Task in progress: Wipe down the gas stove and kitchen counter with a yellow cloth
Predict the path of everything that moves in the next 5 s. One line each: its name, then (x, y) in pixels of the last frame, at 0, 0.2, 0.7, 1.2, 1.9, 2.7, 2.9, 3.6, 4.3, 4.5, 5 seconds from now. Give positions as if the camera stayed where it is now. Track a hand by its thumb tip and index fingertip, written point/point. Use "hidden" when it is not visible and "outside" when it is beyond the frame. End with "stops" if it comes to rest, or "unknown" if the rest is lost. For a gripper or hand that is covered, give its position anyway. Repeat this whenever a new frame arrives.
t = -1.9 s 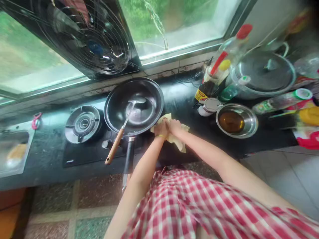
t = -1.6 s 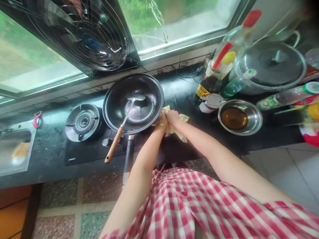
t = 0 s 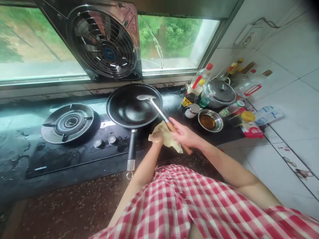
metal spatula with wooden handle: (166, 120) (189, 135) (180, 138) (178, 137) (178, 136) (180, 136) (178, 135) (179, 141) (176, 136) stops
left hand: (161, 135)/(160, 129) (159, 136)/(158, 128) (159, 140)/(157, 132) (159, 140)/(157, 132) (160, 139)/(158, 132) (162, 135)/(161, 128) (166, 125)/(169, 121) (163, 125)/(165, 120) stops
right hand: (173, 133)/(169, 121) (198, 151)/(194, 139) (191, 150)/(185, 141) (190, 149)/(184, 140) (190, 147)/(183, 138) (192, 146)/(185, 137) (191, 147)/(184, 138) stops

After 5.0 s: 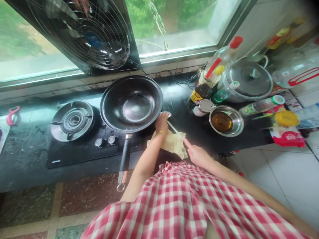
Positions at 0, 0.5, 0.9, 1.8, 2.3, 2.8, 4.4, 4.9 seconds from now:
yellow cloth: (170, 143) (170, 143) (170, 143) (168, 141) (171, 142) hidden (169, 119) hidden
metal spatula with wooden handle: (180, 135) (182, 138) (182, 141) (191, 154) (191, 153) (192, 150) (189, 119) (155, 117)
left hand: (165, 123)/(170, 117) (167, 123)/(171, 118) (167, 123)/(171, 117) (157, 138)/(153, 136) (165, 132)/(165, 132) unknown
right hand: (192, 155)/(186, 142) (193, 157)/(187, 144) (193, 156)/(187, 143) (206, 168)/(200, 159) (205, 166)/(200, 158) (205, 164)/(201, 155) (198, 141)/(195, 126) (160, 131)/(155, 122)

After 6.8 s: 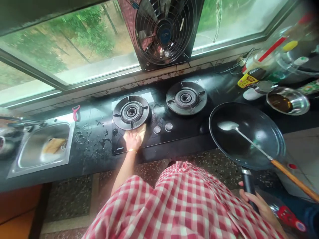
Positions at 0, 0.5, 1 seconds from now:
yellow cloth: (137, 134) (152, 135) hidden
left hand: (139, 136)/(139, 131) (161, 145)/(161, 139) unknown
right hand: (244, 193)/(242, 186) (238, 190)/(236, 185) (234, 188)/(233, 183)

